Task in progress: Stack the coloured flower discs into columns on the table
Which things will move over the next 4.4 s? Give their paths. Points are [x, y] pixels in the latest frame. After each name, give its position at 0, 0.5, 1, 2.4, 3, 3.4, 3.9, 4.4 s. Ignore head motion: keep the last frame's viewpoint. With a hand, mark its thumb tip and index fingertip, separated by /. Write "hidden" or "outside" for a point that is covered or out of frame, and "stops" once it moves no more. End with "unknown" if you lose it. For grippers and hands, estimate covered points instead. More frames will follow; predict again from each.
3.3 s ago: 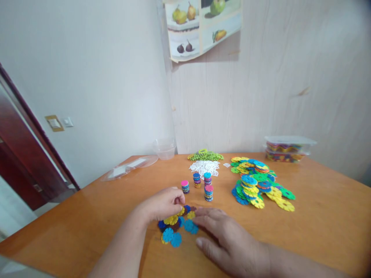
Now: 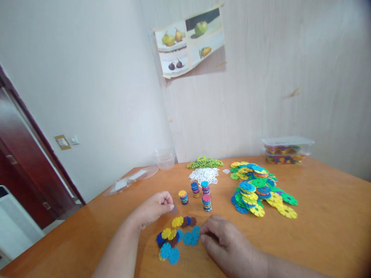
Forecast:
brown flower disc: [173, 211] [180, 193] [183, 192] [183, 192] hidden hidden hidden hidden
yellow flower disc: [176, 222] [176, 222] [176, 222] [180, 191] [182, 192] [182, 192] [182, 192] hidden
yellow flower disc: [180, 220] [180, 220] [180, 220] [180, 220] [180, 220] [184, 216] [181, 209] [181, 190]
left hand: [174, 207]/[171, 207] [178, 192]/[175, 192] [179, 190]/[177, 192] [178, 192]/[176, 193] [176, 197]/[175, 196] [184, 223]/[185, 216] [182, 208]/[177, 207] [179, 192]/[176, 191]

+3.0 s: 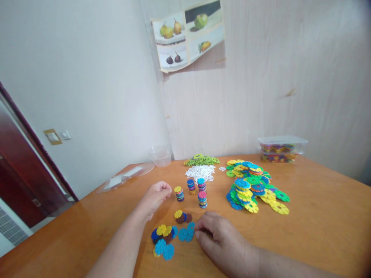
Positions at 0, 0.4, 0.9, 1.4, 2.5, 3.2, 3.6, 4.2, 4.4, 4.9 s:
yellow flower disc: [179, 213] [179, 213] [176, 205] [177, 187] [179, 189] [179, 189] hidden hidden hidden hidden
brown flower disc: [180, 219] [180, 219] [180, 219] [180, 219] [181, 215] [176, 188] stops
left hand: [171, 194]/[170, 193] [179, 220]/[180, 213] [177, 205]/[173, 204] [175, 189]/[171, 188] [183, 217]/[181, 214] [176, 187]/[172, 187] [176, 187]/[174, 188] [184, 195]/[177, 187] [184, 192]/[179, 187] [184, 191]/[180, 190]

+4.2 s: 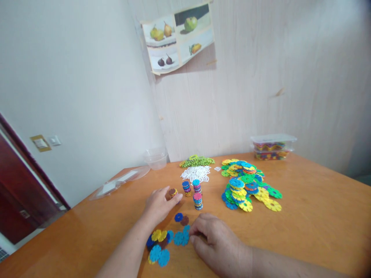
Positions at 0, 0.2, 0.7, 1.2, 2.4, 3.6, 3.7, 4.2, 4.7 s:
left hand: [179, 198]/[173, 189] [179, 195]/[174, 190] [179, 194]/[176, 193] [176, 208]/[171, 210] [168, 209]/[170, 207] [164, 204]/[163, 206] [164, 203]/[164, 206] [166, 202]/[165, 205] [167, 202]/[166, 204]

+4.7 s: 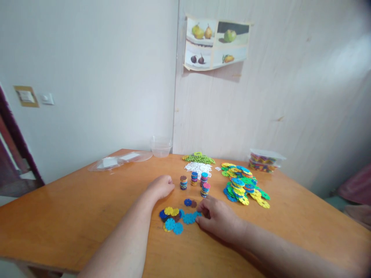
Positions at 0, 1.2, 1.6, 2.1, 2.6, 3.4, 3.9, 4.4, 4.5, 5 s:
light blue flower disc: [198, 214] [183, 178] stops
brown flower disc: [194, 204] [194, 204] hidden hidden hidden [185, 197] [184, 198] [184, 198] [184, 198] hidden
light blue flower disc: [191, 219] [191, 219] [191, 219] [191, 219] [191, 219] [191, 219] [190, 219] [188, 203] [187, 197] [186, 198]
right hand: [202, 220]/[203, 217] [186, 177]/[188, 176] [193, 204]/[192, 202] [192, 202]/[186, 202] [193, 203]/[194, 205] [187, 198]/[188, 199] [194, 221]/[191, 214] [191, 208]/[191, 206] [190, 201]/[190, 199] [192, 218]/[193, 214]

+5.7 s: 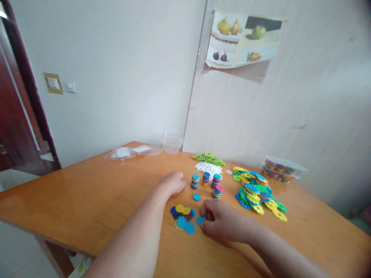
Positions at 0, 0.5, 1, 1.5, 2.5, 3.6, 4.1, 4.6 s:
light blue flower disc: [201, 221] [197, 197] [196, 196] [196, 196] [196, 196] hidden hidden hidden
yellow flower disc: [186, 210] [186, 210] [186, 210] [186, 210] [200, 193] hidden [197, 197] hidden
yellow flower disc: [180, 208] [180, 208] [180, 208] [180, 208] [180, 208] [179, 206] [197, 191] [196, 195]
left hand: [184, 184]/[181, 186] [186, 186]/[182, 188] [191, 200]/[181, 195] [196, 201]/[183, 197] [184, 196]/[182, 195] [182, 195]/[181, 197] [186, 195]/[182, 196] [192, 194]/[183, 196]
right hand: [210, 227]/[206, 223] [200, 200]/[202, 199] [205, 200]/[204, 201] [206, 201]/[203, 201] [200, 195]/[201, 191] [182, 212]/[185, 210] [203, 188]/[205, 195] [206, 196]/[203, 198]

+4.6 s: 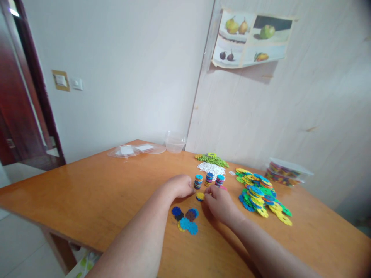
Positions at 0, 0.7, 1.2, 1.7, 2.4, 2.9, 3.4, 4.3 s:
brown flower disc: [190, 215] [190, 215] [190, 215] [190, 215] [190, 215] [190, 215] [192, 211] [199, 195]
right hand: [209, 197]/[206, 198] [207, 200]/[208, 203] [207, 194]/[207, 199] [208, 202]/[207, 202] [208, 201]/[207, 201] [197, 221]/[191, 221] [197, 216]/[192, 212] [203, 201]/[207, 198]

